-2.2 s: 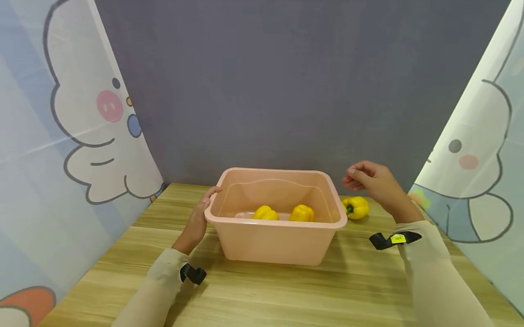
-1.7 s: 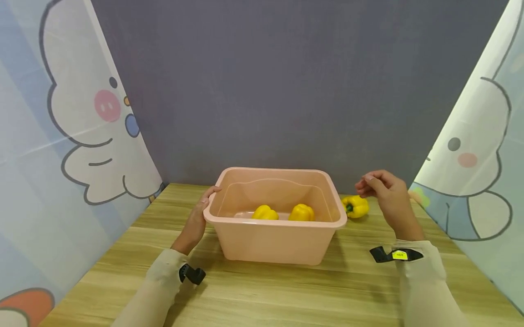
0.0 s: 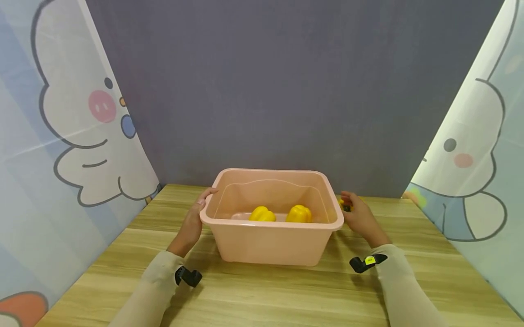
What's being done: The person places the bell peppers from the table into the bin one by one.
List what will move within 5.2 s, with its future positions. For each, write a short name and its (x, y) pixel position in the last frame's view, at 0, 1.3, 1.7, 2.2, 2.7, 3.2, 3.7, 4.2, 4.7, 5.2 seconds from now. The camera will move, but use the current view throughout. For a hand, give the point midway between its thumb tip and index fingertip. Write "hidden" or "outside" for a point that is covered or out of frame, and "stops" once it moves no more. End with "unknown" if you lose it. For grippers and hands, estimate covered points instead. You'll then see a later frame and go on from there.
right hand: (343, 202) (335, 211) (335, 211) (337, 213) (337, 211) (339, 215) (339, 218) (336, 211) (332, 217) (338, 214)

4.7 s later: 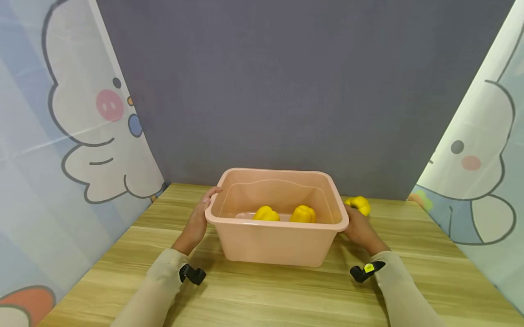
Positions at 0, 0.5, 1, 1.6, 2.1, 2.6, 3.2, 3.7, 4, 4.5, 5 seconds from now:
yellow bell pepper: hidden hidden (350, 209) (352, 207) (354, 205) (356, 202) (358, 199) (363, 189) (361, 187) (361, 184) (359, 182)
right hand: (337, 218) (343, 216) (347, 206) (353, 203) (360, 200) (365, 197) (372, 190) (377, 183) (376, 181) (375, 179) (374, 177)

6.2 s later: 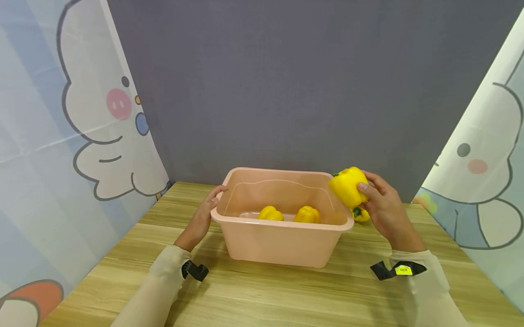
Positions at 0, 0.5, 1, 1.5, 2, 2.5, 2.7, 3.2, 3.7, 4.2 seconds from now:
yellow bell pepper: (349, 187) (340, 189) (335, 187) (332, 189) (327, 188) (323, 192) (324, 196) (320, 198) (316, 194) (309, 191)
right hand: (362, 179) (352, 182) (345, 181) (341, 182) (333, 179) (324, 185) (322, 190) (315, 191) (311, 188) (305, 184)

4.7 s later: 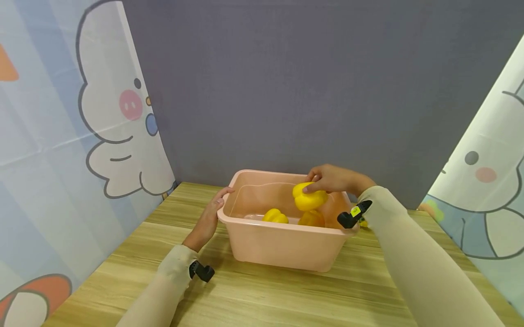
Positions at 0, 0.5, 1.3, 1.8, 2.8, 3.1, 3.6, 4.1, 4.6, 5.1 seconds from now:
yellow bell pepper: (309, 196) (303, 193) (290, 216) stops
right hand: (307, 190) (302, 187) (310, 185) (328, 171) (358, 173) (360, 185) (366, 195) (366, 205) (368, 207) (372, 211)

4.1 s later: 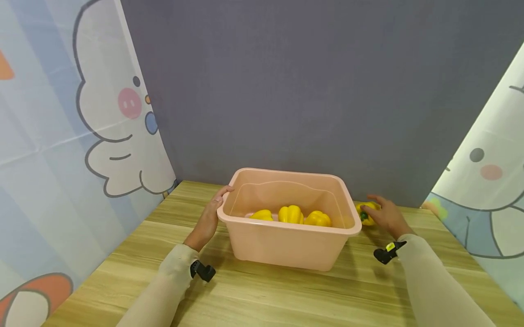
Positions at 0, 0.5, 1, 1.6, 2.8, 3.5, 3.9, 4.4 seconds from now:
right hand: (369, 203) (371, 206) (375, 210) (381, 216) (378, 219) (381, 219) (382, 218) (386, 211)

